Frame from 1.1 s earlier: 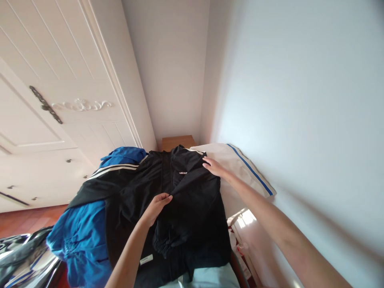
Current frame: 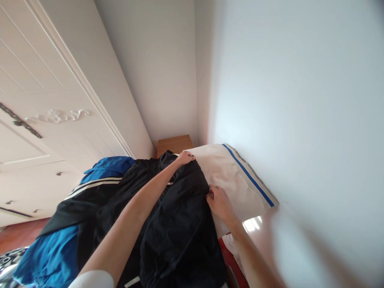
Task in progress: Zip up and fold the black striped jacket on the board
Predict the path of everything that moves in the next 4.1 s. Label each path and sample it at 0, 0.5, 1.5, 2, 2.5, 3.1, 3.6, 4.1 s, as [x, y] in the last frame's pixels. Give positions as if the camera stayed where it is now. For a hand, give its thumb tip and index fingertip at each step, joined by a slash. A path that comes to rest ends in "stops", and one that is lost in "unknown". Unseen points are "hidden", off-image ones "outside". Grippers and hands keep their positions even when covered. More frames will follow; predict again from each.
black jacket with white stripes: [153, 220] [152, 225] [155, 227] [157, 221] [156, 212] [159, 209] [161, 203] [163, 204]
left hand: [195, 158]/[190, 162] [191, 153]/[188, 157] [191, 155]/[189, 159] [172, 153]/[173, 151] [167, 164]/[164, 157] [160, 155]/[161, 156] [168, 155]/[166, 159] [168, 154]/[166, 157]
right hand: [209, 195]/[207, 188] [210, 185]/[206, 190] [210, 190]/[212, 184] [198, 159]/[197, 157] [188, 161]/[192, 160] [190, 159]/[192, 157] [177, 161]/[181, 160] [181, 162]/[181, 162]

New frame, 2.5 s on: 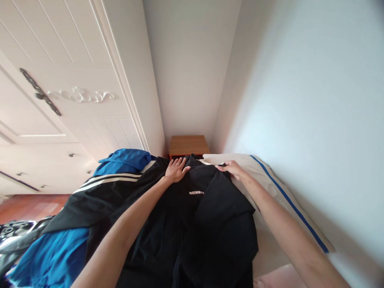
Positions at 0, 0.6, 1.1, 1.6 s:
black jacket with white stripes: [174, 224] [176, 220] [179, 213] [181, 214]
left hand: [189, 167]/[185, 159] [184, 156]/[182, 156] [190, 158]/[186, 161] [191, 156]/[186, 159]
right hand: [216, 169]/[219, 169] [216, 167]/[218, 165] [201, 166]/[206, 167] [205, 169]/[206, 168]

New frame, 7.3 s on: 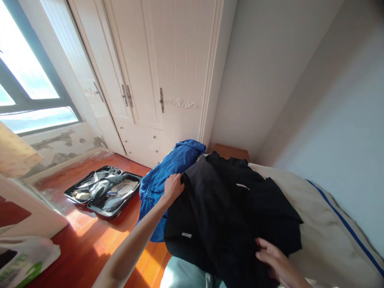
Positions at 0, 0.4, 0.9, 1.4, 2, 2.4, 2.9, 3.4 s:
black jacket with white stripes: [228, 212] [224, 212] [224, 206] [226, 205] [228, 208] [224, 203] [223, 206] [222, 208]
left hand: [182, 182]/[182, 179] [178, 179]/[180, 171] [174, 180]/[176, 176] [183, 174]/[181, 176] [180, 175]/[176, 174] [172, 204]/[169, 200] [181, 232]/[172, 223] [180, 242]/[176, 239]

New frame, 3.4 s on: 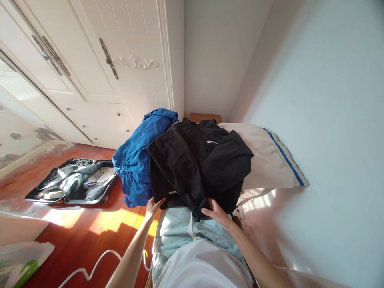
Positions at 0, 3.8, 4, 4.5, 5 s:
black jacket with white stripes: [197, 164] [202, 183] [203, 184] [204, 183] [205, 181]
left hand: [165, 198]/[162, 198] [187, 226]/[200, 236] [184, 224]/[201, 221] [201, 229]/[196, 227] [186, 220]/[192, 226]
right hand: [203, 210]/[204, 201] [257, 233]/[250, 229] [244, 242]/[242, 231] [230, 228]/[230, 227] [234, 241]/[228, 246]

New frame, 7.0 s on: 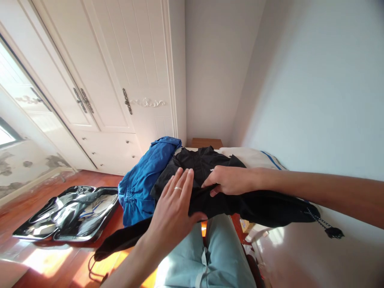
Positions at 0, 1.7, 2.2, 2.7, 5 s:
black jacket with white stripes: [207, 186] [203, 168] [201, 170] [201, 171] [199, 174]
left hand: [199, 209]/[193, 174] [195, 141]/[195, 143] [179, 151]/[179, 149] unknown
right hand: [212, 193]/[208, 198] [215, 145]/[211, 147] [228, 154]/[229, 147] [248, 178]/[244, 171] [210, 153]/[210, 151]

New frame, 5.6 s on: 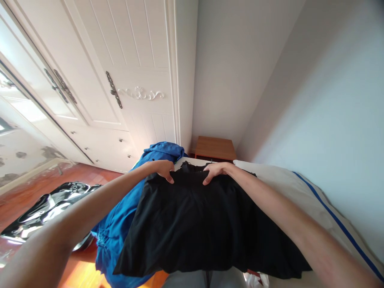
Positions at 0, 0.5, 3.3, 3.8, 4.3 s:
black jacket with white stripes: [201, 220] [201, 207] [209, 208] [205, 212] [209, 213]
left hand: [173, 182]/[171, 177] [180, 163]/[177, 161] [142, 221]/[135, 210] [136, 242]/[131, 231] [132, 232]/[130, 214]
right hand: [205, 186]/[204, 181] [205, 174]/[203, 169] [309, 241]/[299, 216] [299, 254]/[312, 257] [317, 252]/[312, 246]

